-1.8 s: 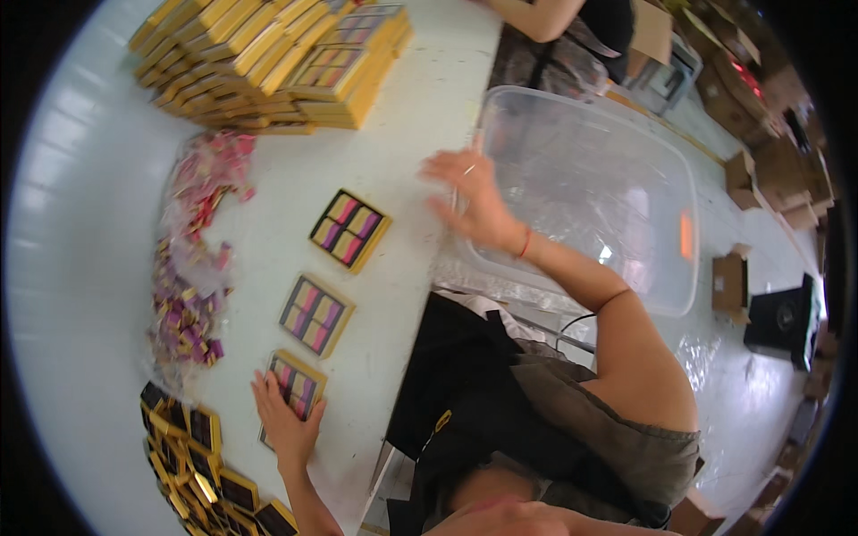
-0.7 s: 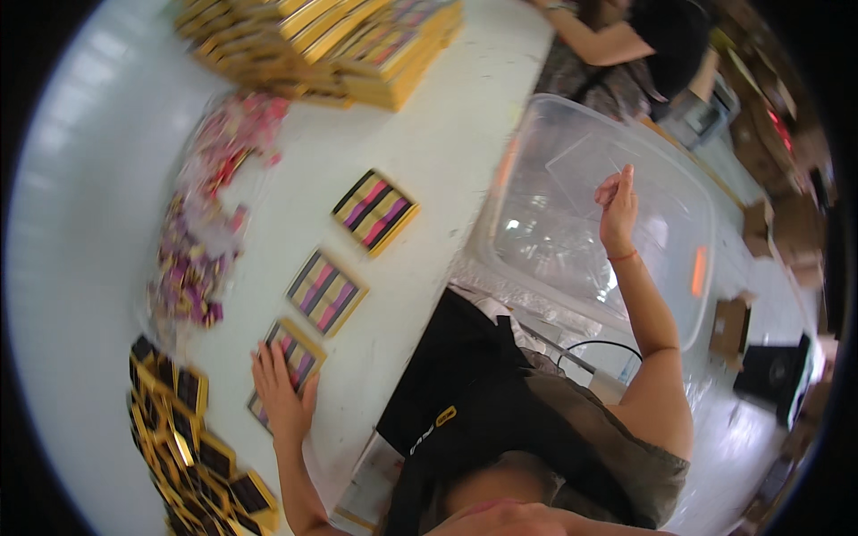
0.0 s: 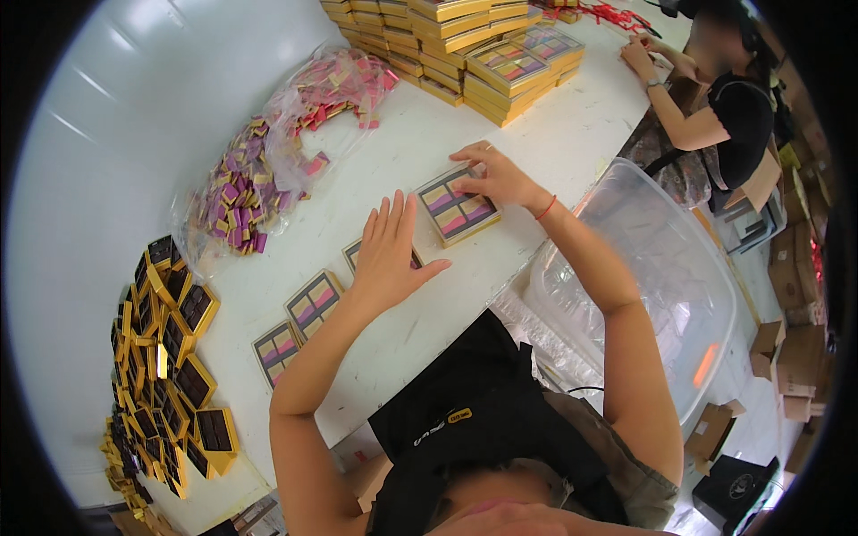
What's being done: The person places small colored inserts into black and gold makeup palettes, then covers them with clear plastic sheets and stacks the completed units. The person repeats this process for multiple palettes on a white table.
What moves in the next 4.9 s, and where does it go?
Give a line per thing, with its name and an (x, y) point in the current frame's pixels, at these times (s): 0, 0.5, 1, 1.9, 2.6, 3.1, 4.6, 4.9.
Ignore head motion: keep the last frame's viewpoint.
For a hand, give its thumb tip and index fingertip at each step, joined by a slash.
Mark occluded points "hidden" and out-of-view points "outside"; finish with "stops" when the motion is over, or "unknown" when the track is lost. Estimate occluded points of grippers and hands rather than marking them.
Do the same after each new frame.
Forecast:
filled black and gold palette: (459, 205) (448, 222) (447, 224) (474, 204) (477, 217) (454, 214) (432, 247) (412, 250)
filled black and gold palette: (375, 257) (375, 257) (375, 257) (389, 263) (416, 247) (410, 253) (435, 264) (409, 273)
filled black and gold palette: (315, 306) (315, 306) (315, 306) (315, 306) (315, 306) (331, 302) (404, 243) (389, 248)
filled black and gold palette: (279, 352) (279, 352) (279, 352) (279, 352) (279, 352) (279, 352) (422, 248) (402, 252)
clear plastic palette lid: (456, 201) (449, 220) (451, 222) (474, 201) (474, 216) (453, 212) hidden hidden
left hand: (441, 265)/(411, 200) (447, 256)/(414, 197) (442, 260)/(422, 196) (400, 316)/(380, 223) (424, 289)/(400, 233) (347, 342)/(315, 276) (391, 296)/(350, 204) (334, 249)/(363, 228)
right hand: (459, 180)/(454, 153) (463, 243)/(443, 192) (467, 255)/(454, 185) (483, 239)/(485, 177) (497, 253)/(466, 209) (476, 251)/(450, 192) (465, 270)/(441, 210) (426, 267)/(428, 211)

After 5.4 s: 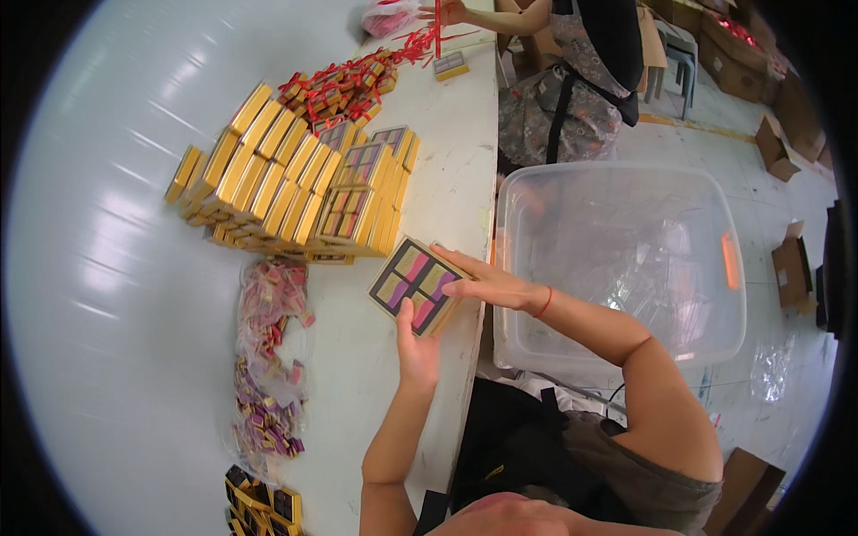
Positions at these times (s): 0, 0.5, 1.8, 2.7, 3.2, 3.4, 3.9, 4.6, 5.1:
filled black and gold palette: (431, 342) (476, 273) (407, 101) (330, 115) (317, 119) (331, 111) (331, 111) hidden hidden
filled black and gold palette: hidden hidden (411, 119) (338, 125) (324, 131) (341, 122) (341, 122) hidden hidden
filled black and gold palette: (417, 287) (448, 250) (421, 67) (310, 96) (302, 100) (311, 93) (311, 93) hidden hidden
filled black and gold palette: hidden hidden (410, 85) (322, 107) (310, 110) (322, 104) (322, 104) hidden hidden
left hand: (399, 304)/(417, 282) (401, 270)/(427, 256) (422, 329)/(417, 315) (438, 330)/(432, 315) (433, 332)/(429, 318) (432, 325)/(430, 312) (396, 360)/(392, 348) (324, 486)/(301, 484) (368, 532)/(343, 534)
right hand: (444, 295)/(436, 250) (476, 267)/(469, 233) (444, 60)/(417, 72) (316, 81)/(316, 93) (318, 76)/(323, 82) (361, 65)/(354, 78) (423, 252)/(416, 250) (414, 389)/(410, 388) (393, 441)/(385, 439)

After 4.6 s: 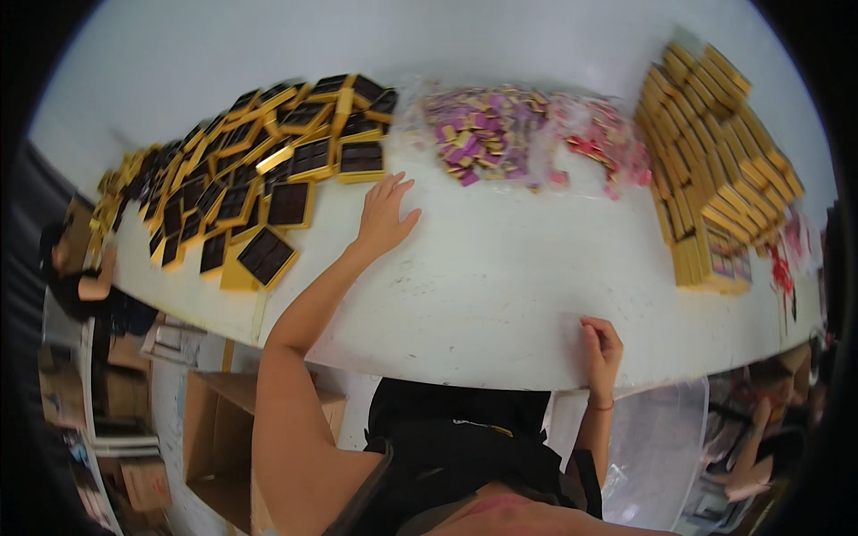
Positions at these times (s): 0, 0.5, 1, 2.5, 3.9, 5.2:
black and gold palette tray: (267, 256) (267, 256) (273, 253) (547, 308) (555, 309) (573, 299)
black and gold palette tray: (290, 205) (290, 205) (290, 205) (290, 205) (290, 205) (514, 306)
black and gold palette tray: hidden hidden hidden hidden (403, 294) (481, 296)
left hand: (408, 212)/(402, 182) (351, 275)/(336, 243) (288, 263)/(255, 239) (291, 265)/(267, 241) (407, 333)/(394, 289) (361, 331)/(358, 307)
right hand: (587, 324)/(583, 318) (540, 315)/(535, 303) (480, 327)/(471, 309) (520, 336)/(540, 302) (545, 340)/(558, 301) (505, 346)/(517, 301)

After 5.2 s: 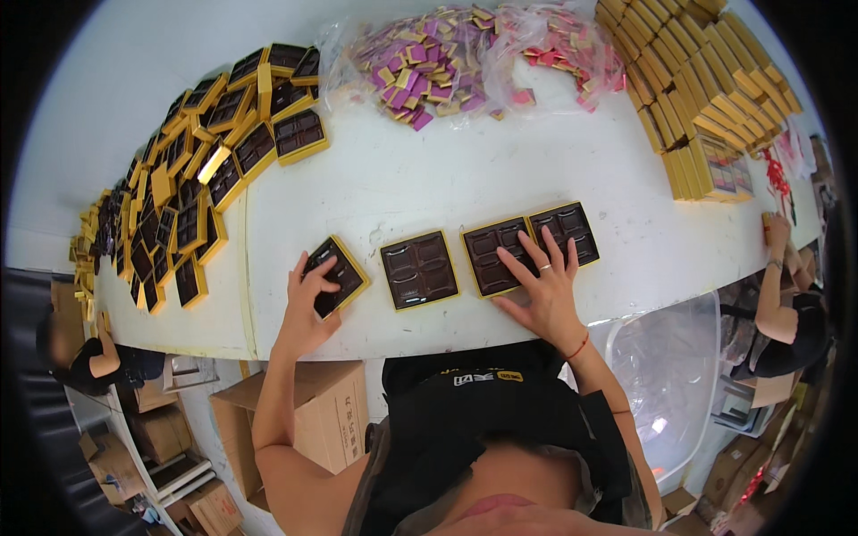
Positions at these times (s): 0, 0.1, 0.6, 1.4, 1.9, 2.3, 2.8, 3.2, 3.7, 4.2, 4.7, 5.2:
black and gold palette tray: (564, 237) (568, 238) (591, 226) stops
black and gold palette tray: (501, 256) (505, 256) (533, 243) stops
black and gold palette tray: (334, 276) (356, 283) (390, 259) stops
purple and gold insert: hidden hidden hidden (386, 140) (361, 242) (366, 253) (382, 253) hidden hidden hidden hidden (369, 242)
purple and gold insert: hidden hidden hidden (445, 98) (391, 237) (397, 266) (404, 278) (409, 270) stops
pink and gold insert: hidden hidden hidden hidden hidden hidden hidden hidden hidden (531, 83) (449, 204) (445, 239)
pink and gold insert: hidden hidden hidden hidden hidden hidden hidden hidden hidden (558, 86) (512, 220) (485, 248)
left hand: (348, 314)/(338, 292) (379, 323)/(358, 302) (414, 100)/(405, 85) (384, 142)/(379, 115) (357, 243)/(352, 218) (374, 268)/(366, 235) (398, 310)/(379, 245) (539, 112)/(548, 95) (539, 80)/(536, 53) (534, 90)/(539, 47) (462, 215)/(464, 191) (450, 255)/(454, 220)
right hand: (499, 299)/(502, 252) (500, 300)/(506, 251) (446, 109)/(442, 100) (451, 95)/(448, 94) (406, 232)/(395, 225) (418, 263)/(400, 258) (428, 317)/(406, 272) (561, 88)/(549, 75) (562, 86)/(570, 62) (564, 97)/(557, 85) (528, 226)/(509, 226) (501, 251)/(482, 237)

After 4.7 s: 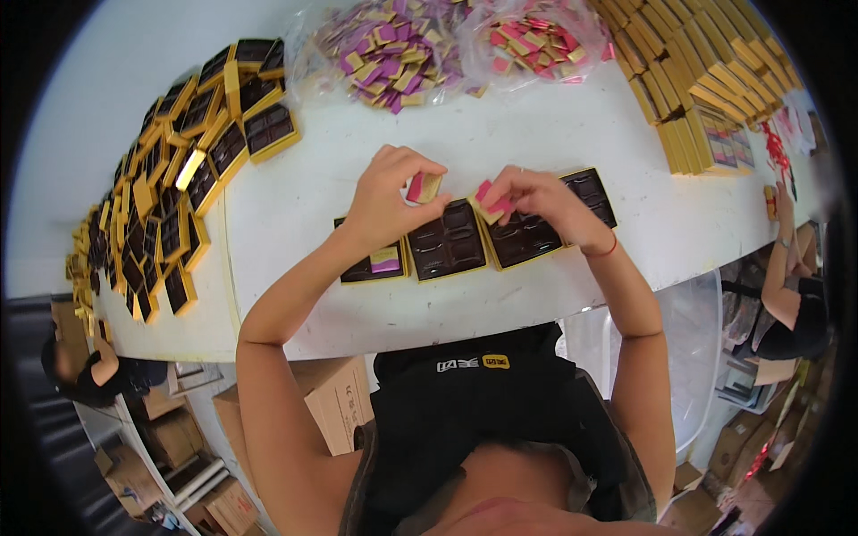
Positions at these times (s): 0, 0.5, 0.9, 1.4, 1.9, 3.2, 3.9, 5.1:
pink and gold insert: (425, 188) (423, 225) (417, 225) (425, 229) stops
pink and gold insert: (492, 201) (465, 232) (467, 238) (459, 251) (457, 258) (467, 259) stops
pink and gold insert: hidden hidden hidden hidden hidden (507, 54) (501, 202) (510, 208)
pink and gold insert: hidden hidden hidden hidden hidden (551, 68) (579, 208) (537, 228)
left hand: (439, 199)/(438, 172) (429, 241)/(431, 204) (419, 232)/(419, 217) (429, 237)/(425, 221) (423, 268)/(430, 228) (508, 69)/(503, 53) (498, 200)/(490, 188) (496, 266)/(504, 206)
right hand: (510, 206)/(490, 207) (483, 234)/(461, 221) (491, 255)/(465, 238) (482, 276)/(468, 253) (483, 277)/(462, 253) (562, 77)/(550, 66) (592, 206)/(579, 200) (545, 233)/(532, 222)

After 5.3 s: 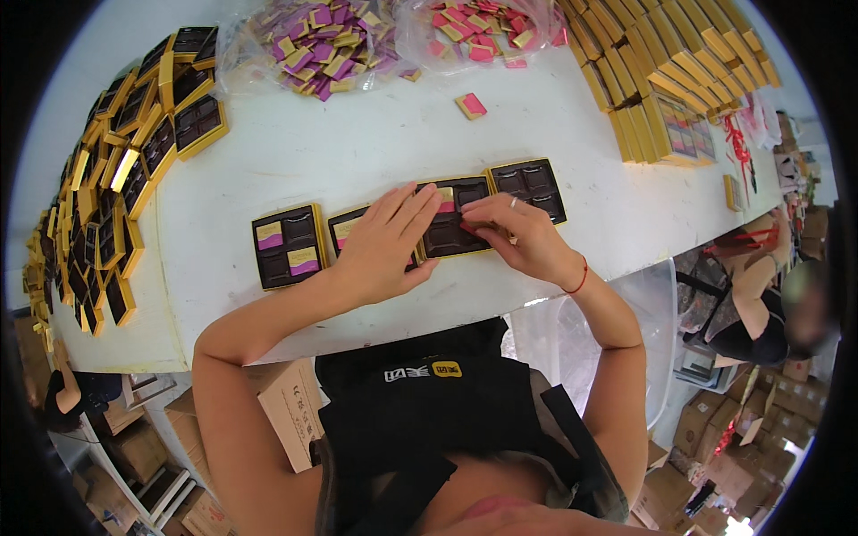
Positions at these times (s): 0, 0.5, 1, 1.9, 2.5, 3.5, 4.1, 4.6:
pink and gold insert: (471, 106) (471, 106) (495, 106) (554, 209) (545, 214) hidden hidden hidden
purple and gold insert: hidden hidden hidden hidden hidden hidden (262, 117) (272, 264)
purple and gold insert: hidden hidden hidden hidden hidden (355, 76) (328, 121) (327, 144)
left hand: (428, 262)/(437, 198) (429, 261)/(442, 206) (455, 41)/(455, 29) (498, 186)/(508, 164) (489, 234)/(516, 197) (355, 86)/(342, 62) (267, 137)/(254, 105) (284, 274)/(280, 244)
right hand: (484, 232)/(467, 218) (487, 266)/(478, 243) (492, 110)/(484, 100) (555, 211)/(551, 194) (552, 222)/(542, 203) (365, 71)/(358, 66) (322, 136)/(333, 101) (326, 150)/(332, 143)

